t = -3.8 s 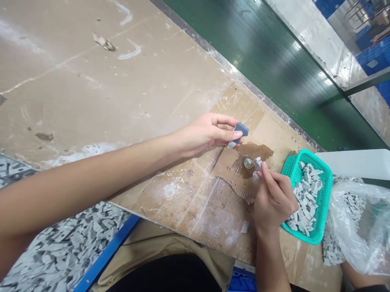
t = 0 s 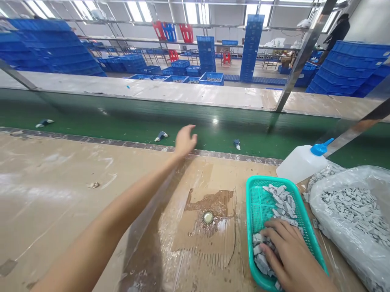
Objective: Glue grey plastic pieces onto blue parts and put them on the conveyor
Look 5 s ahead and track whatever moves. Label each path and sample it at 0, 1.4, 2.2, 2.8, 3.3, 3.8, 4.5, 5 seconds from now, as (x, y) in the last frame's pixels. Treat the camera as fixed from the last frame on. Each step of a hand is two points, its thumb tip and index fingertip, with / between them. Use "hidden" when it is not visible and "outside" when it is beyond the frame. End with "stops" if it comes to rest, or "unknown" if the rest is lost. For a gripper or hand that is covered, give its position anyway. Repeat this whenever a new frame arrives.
blue plastic part: (237, 144) (173, 208) (164, 214) (168, 216) (167, 213) (165, 214) (162, 236) (158, 239)
small grey plastic piece: hidden (232, 239) (210, 221) (209, 216) (203, 219) (202, 220) (192, 230) (190, 234)
right hand: (264, 243)/(260, 240) (230, 246)/(227, 227) (208, 227)/(215, 217) (211, 224)/(211, 213) (208, 227)/(204, 216) (208, 227)/(203, 217) (200, 239)/(190, 229) (203, 245)/(182, 234)

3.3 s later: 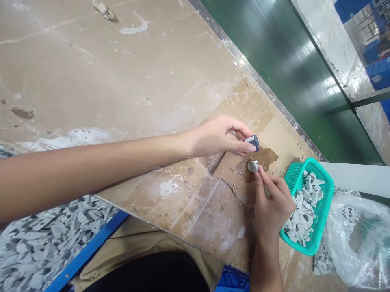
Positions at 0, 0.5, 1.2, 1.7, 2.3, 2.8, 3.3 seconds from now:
blue plastic part: (252, 144) (250, 144) (244, 172) (236, 175) (227, 169) (216, 140) (206, 128)
small grey plastic piece: (255, 166) (258, 167) (260, 174) (256, 177) (261, 175) (257, 145) (254, 138)
left hand: (254, 152)/(257, 148) (252, 153)/(255, 147) (251, 179)/(254, 173) (250, 181)/(248, 178) (251, 180)/(249, 182) (254, 154)/(257, 145) (256, 146)/(254, 142)
right hand: (259, 176)/(259, 165) (262, 177)/(262, 167) (262, 186)/(267, 176) (263, 192)/(268, 178) (263, 194)/(279, 179) (315, 205)/(320, 183) (336, 200)/(323, 191)

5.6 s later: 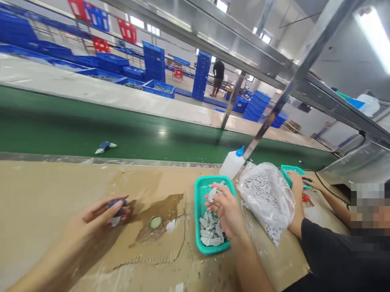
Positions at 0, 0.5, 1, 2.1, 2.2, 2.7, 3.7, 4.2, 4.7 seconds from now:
blue plastic part: hidden (100, 222) (103, 225) (108, 226) (110, 226) (124, 221) (136, 223) (142, 236) (137, 239)
small grey plastic piece: (213, 194) (176, 204) (165, 218) (150, 225) (149, 225) (151, 221) (153, 217) (134, 233) (122, 237)
right hand: (214, 192)/(212, 185) (172, 212)/(177, 201) (159, 223)/(166, 215) (154, 229)/(152, 222) (155, 229)/(151, 222) (156, 228)/(150, 220) (157, 222)/(152, 215) (144, 239)/(133, 232) (142, 243)/(116, 239)

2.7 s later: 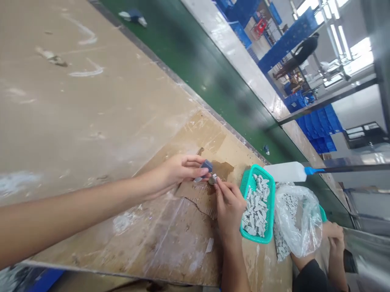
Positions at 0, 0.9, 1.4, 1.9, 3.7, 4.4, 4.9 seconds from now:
blue plastic part: (207, 168) (195, 167) (203, 185) (198, 184) hidden (182, 65) (182, 65)
small grey plastic piece: (214, 178) (229, 182) (218, 188) (208, 183) hidden hidden hidden
blue plastic part: (266, 150) (266, 150) (266, 150) (266, 150) (266, 150) (232, 127) (208, 157)
small grey plastic piece: hidden hidden hidden hidden hidden (261, 202) (225, 188)
left hand: (212, 172)/(210, 167) (213, 181)/(205, 170) (210, 197)/(212, 190) (210, 193)/(209, 187) (227, 107)/(227, 100) (223, 119)/(223, 123) (204, 162)/(212, 153)
right hand: (217, 187)/(214, 177) (230, 189)/(229, 180) (221, 197)/(222, 188) (215, 197)/(212, 186) (277, 201)/(273, 204) (261, 203)/(256, 199) (229, 194)/(227, 180)

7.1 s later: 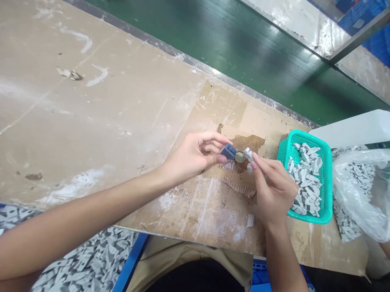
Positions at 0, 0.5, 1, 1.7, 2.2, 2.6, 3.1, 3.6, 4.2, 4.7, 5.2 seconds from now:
blue plastic part: (229, 152) (231, 160) (232, 166) (223, 162) (213, 154) (193, 130) (183, 126) (194, 62) (193, 48) (164, 29) (164, 29)
small grey plastic piece: (249, 155) (251, 161) (239, 164) (234, 162) (239, 161) (210, 124) (212, 125) hidden hidden hidden hidden
blue plastic part: hidden hidden hidden hidden hidden hidden hidden hidden (349, 115) (341, 103) (346, 94)
left hand: (231, 160)/(232, 148) (234, 171)/(233, 159) (237, 177)/(235, 166) (233, 173)/(232, 165) (238, 170)/(238, 153) (202, 142)/(207, 122) (212, 139)/(215, 122) (244, 63)/(234, 41) (244, 47)/(239, 45) (312, 108)/(307, 103) (311, 91)/(308, 93)
right hand: (255, 165)/(251, 155) (258, 171)/(257, 162) (248, 176)/(243, 167) (250, 179)/(236, 166) (252, 174)/(245, 156) (328, 156)/(315, 143) (281, 167)/(278, 164) (289, 167)/(284, 158) (287, 169)/(280, 161) (286, 169)/(278, 153) unknown

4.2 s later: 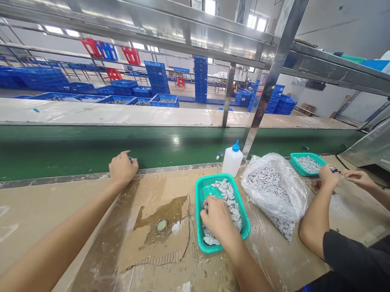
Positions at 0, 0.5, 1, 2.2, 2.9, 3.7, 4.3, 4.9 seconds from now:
blue plastic part: (130, 160) (101, 162) stops
blue plastic part: (220, 156) (212, 153) (197, 155) (33, 265) (69, 252) (103, 236) (119, 244) (117, 249)
small grey plastic piece: hidden hidden hidden (159, 227) (155, 228) (151, 226) (143, 237) (137, 240)
left hand: (141, 159)/(137, 160) (214, 157)/(211, 155) (199, 154)/(201, 154) (104, 227)/(111, 222) (116, 228)/(120, 225) (135, 231)/(140, 227) (141, 250)/(145, 238) (139, 251)/(142, 243)

